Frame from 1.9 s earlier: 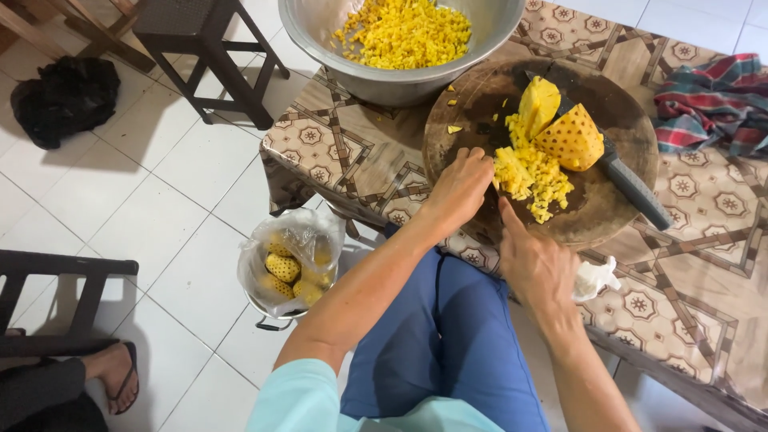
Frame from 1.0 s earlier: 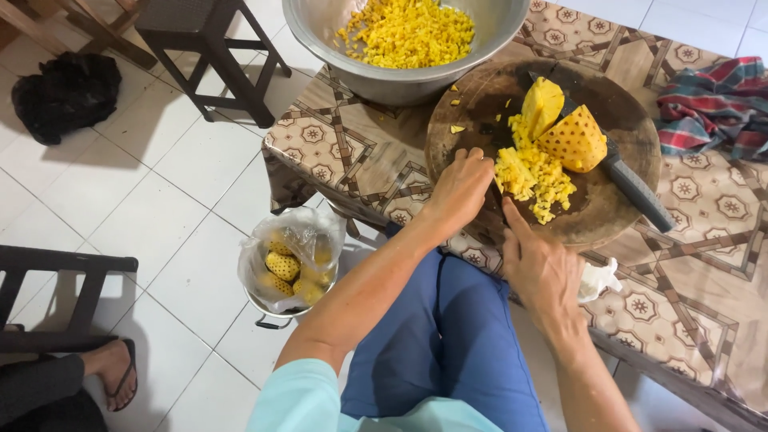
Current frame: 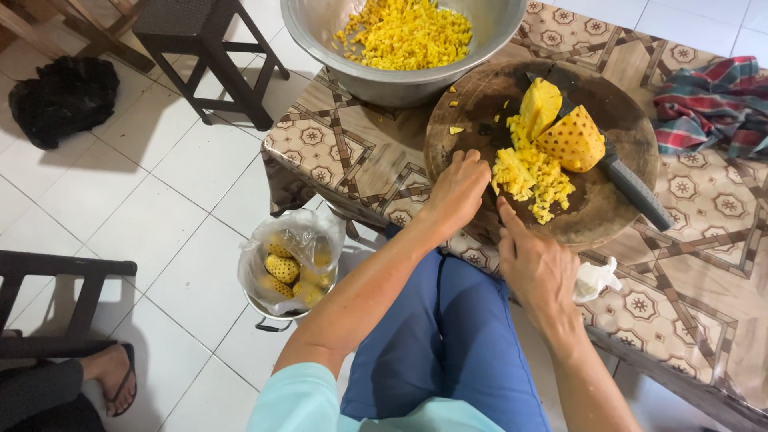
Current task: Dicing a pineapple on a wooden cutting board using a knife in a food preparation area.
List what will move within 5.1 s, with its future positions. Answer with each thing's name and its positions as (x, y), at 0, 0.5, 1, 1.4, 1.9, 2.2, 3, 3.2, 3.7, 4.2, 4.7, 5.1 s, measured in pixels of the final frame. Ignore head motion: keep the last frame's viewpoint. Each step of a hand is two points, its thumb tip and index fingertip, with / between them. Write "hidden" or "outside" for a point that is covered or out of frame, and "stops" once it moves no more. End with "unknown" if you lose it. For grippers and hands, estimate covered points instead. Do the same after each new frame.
left hand: (471, 197)/(474, 180) (468, 196)/(472, 183) (470, 198)/(474, 184) (464, 195)/(471, 184) (464, 195)/(472, 184) (467, 190)/(474, 180) (466, 192)/(475, 178) (466, 191)/(474, 179) (462, 190)/(473, 178) (463, 195)/(473, 176) (467, 195)/(475, 180) (493, 167)/(506, 165)

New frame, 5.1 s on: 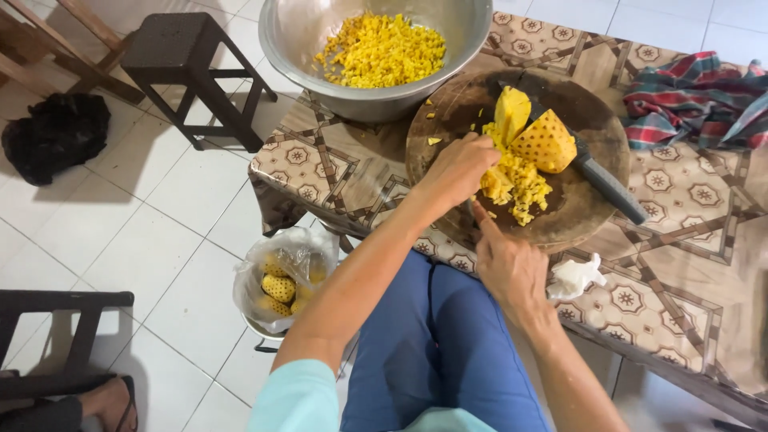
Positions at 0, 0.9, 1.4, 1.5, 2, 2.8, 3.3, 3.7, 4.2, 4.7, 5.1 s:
black-handled kitchen knife: (473, 202) (479, 199) (494, 207) (497, 210) (499, 212) (499, 202) (517, 183) (538, 206) (545, 198) stops
short pineapple strip: hidden hidden hidden hidden hidden (464, 138) (478, 168) (479, 178) stops
left hand: (473, 175)/(484, 173) (484, 166)/(485, 170) (481, 172)/(483, 163) (481, 174)/(483, 163) (474, 185)/(476, 180) (459, 146)/(452, 142) (465, 180)/(463, 161) (525, 231)/(539, 182) (529, 223)/(547, 172) (525, 219)/(543, 169) (542, 234)/(560, 184)
right hand: (483, 239)/(472, 209) (494, 239)/(483, 209) (513, 248)/(502, 220) (515, 251)/(503, 222) (522, 253)/(505, 225) (517, 243)/(506, 218) (535, 225)/(526, 196) (539, 220)/(572, 177) (553, 220)/(594, 172) (553, 217)/(587, 162) (554, 214)/(584, 160)

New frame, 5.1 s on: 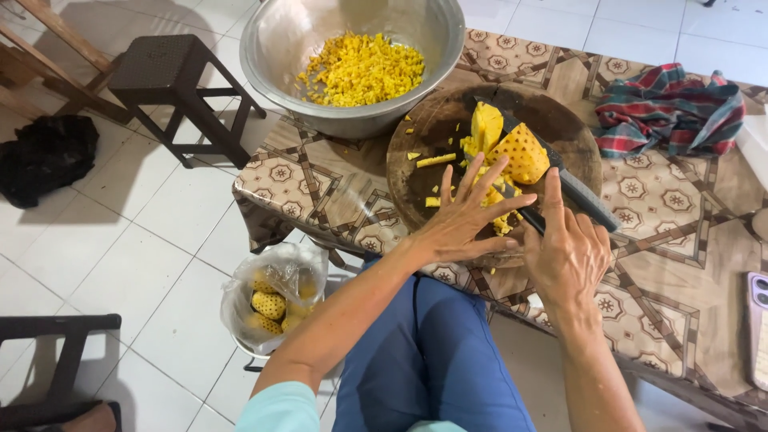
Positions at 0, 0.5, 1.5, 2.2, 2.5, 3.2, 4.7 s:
black-handled kitchen knife: (520, 208) (520, 202) (526, 207) (542, 217) (557, 238) (575, 255) (485, 237)
left hand: (519, 247)/(534, 197) (512, 233)/(525, 187) (496, 208)/(507, 172) (511, 222)/(521, 174) (470, 186)/(471, 162) (490, 269)/(501, 272) (450, 200)/(454, 191)
right hand: (530, 226)/(554, 174) (532, 224)/(557, 172) (542, 231)/(569, 185) (564, 246)/(565, 222) (572, 274)/(579, 241) (589, 291)/(592, 254) (517, 284)/(508, 252)

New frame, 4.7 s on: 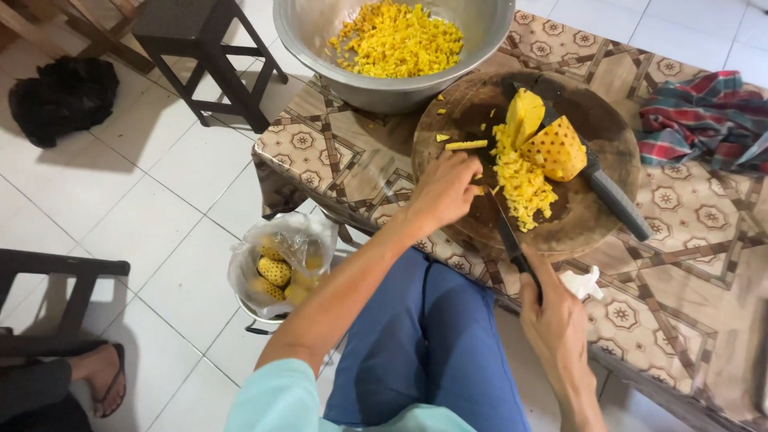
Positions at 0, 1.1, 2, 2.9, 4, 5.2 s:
black-handled kitchen knife: (506, 230) (501, 217) (500, 211) (495, 217) (505, 213) (486, 215)
left hand: (474, 187)/(479, 179) (477, 200)/(485, 191) (471, 207)/(478, 195) (466, 207)/(476, 188) (465, 207)/(473, 187) (461, 204)/(469, 188)
right hand: (533, 281)/(529, 248) (516, 266)/(507, 226) (515, 261)/(505, 219) (516, 264)/(505, 224) (519, 258)/(507, 224) (504, 258)/(494, 219)

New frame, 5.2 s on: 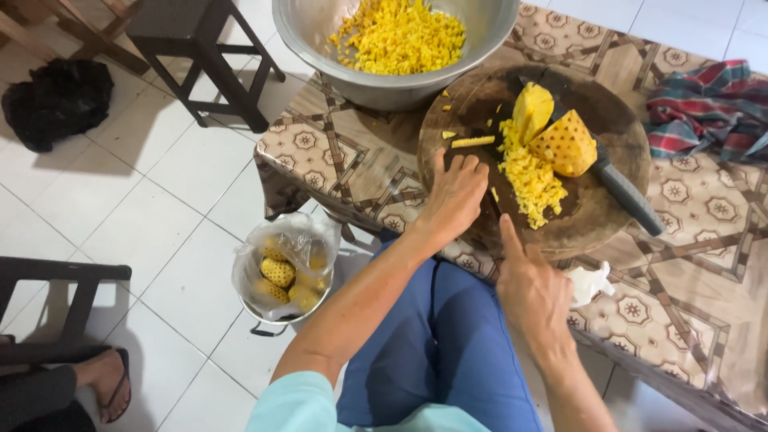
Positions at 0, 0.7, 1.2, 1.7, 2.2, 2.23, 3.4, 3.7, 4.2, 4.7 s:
black-handled kitchen knife: (498, 210) (502, 200) (499, 200) (492, 202) (494, 204) (493, 204) (499, 201) (494, 196) (501, 206) (490, 193)
left hand: (470, 199)/(478, 182) (465, 199)/(474, 182) (465, 194)/(473, 184) (464, 199)/(473, 182) (462, 200)/(471, 180) (463, 200)/(472, 180) (460, 188)/(469, 176) (463, 189)/(473, 174) (461, 183)/(468, 178) (458, 175)/(467, 184)
right hand: (517, 254)/(506, 214) (512, 245)/(505, 208) (511, 246)/(501, 207) (511, 251)/(498, 212) (512, 246)/(500, 212) (510, 246)/(498, 212) (522, 250)/(506, 212) (514, 244)/(501, 206) (513, 244)/(507, 210) (507, 237)/(499, 200)

